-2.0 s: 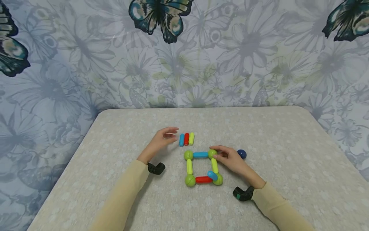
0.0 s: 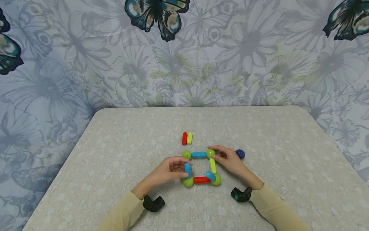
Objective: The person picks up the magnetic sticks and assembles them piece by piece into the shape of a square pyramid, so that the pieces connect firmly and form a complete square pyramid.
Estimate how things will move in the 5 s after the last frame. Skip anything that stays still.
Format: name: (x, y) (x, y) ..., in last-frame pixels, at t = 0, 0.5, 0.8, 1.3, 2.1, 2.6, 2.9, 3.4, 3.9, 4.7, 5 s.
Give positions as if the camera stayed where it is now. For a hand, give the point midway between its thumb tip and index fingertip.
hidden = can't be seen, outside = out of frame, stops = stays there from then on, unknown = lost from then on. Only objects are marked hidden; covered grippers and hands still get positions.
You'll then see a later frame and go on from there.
light blue magnetic stick: (210, 176) (210, 176) (210, 176) (211, 177) (217, 160) (216, 157) stops
light blue magnetic stick: (188, 171) (188, 170) (188, 170) (188, 173) (208, 179) (210, 177) stops
red magnetic stick: (184, 139) (184, 139) (184, 139) (184, 139) (184, 139) (184, 139) (184, 139) (183, 137) (181, 153) (186, 170) (186, 169)
left hand: (185, 169) (178, 157) (180, 151) (182, 157) (180, 176) (174, 142) (179, 133) (181, 138) (178, 150) (181, 160) (181, 150)
right hand: (205, 152) (207, 150) (212, 160) (207, 179) (211, 158) (209, 155) (208, 155) (209, 155) (208, 155) (209, 155) (216, 163)

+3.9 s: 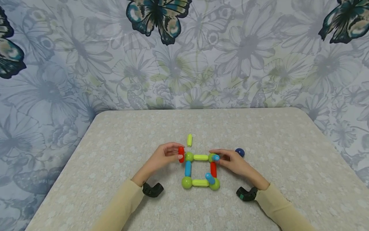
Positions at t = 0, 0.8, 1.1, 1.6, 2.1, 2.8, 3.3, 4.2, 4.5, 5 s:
light blue magnetic stick: (216, 158) (216, 158) (216, 158) (214, 157) (202, 149) stops
light blue magnetic stick: (210, 178) (210, 178) (210, 178) (212, 178) (220, 161) (219, 158) stops
red magnetic stick: (181, 155) (186, 171) (187, 171) (187, 174) (207, 180) (209, 179) stops
lime green magnetic stick: (190, 140) (190, 140) (190, 140) (190, 140) (190, 140) (190, 141) (186, 141) (191, 166) (188, 162) (187, 163)
left hand: (178, 151) (181, 162) (181, 152) (185, 159) (182, 173) (185, 134) (184, 138) (187, 163) (185, 156) (186, 158)
right hand: (208, 156) (209, 156) (216, 164) (207, 183) (214, 161) (212, 158) stops

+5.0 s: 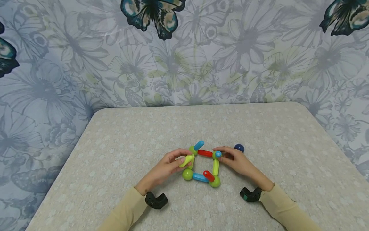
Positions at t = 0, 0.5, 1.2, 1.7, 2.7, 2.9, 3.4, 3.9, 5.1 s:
lime green magnetic stick: (186, 161) (188, 160) (190, 162) (186, 163) (184, 164) (188, 166) (193, 168) (193, 168) (197, 169)
left hand: (185, 156) (185, 157) (188, 160) (185, 164) (184, 166) (186, 166) (190, 169) (192, 169) (190, 157)
right hand: (211, 154) (212, 154) (211, 154) (211, 154) (212, 154) (211, 154) (219, 156) (206, 174) (213, 162)

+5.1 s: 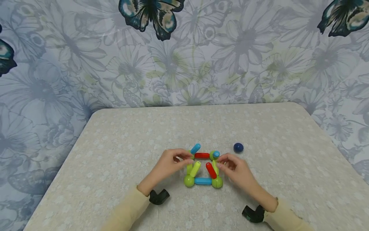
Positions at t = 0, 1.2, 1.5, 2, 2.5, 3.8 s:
dark blue magnetic ball: (238, 148) (238, 148) (238, 148) (238, 147) (215, 149) (203, 161)
left hand: (189, 157) (191, 156) (191, 156) (191, 166) (193, 169) (187, 158)
right hand: (211, 162) (203, 157) (204, 155) (231, 146) (209, 149) (206, 160)

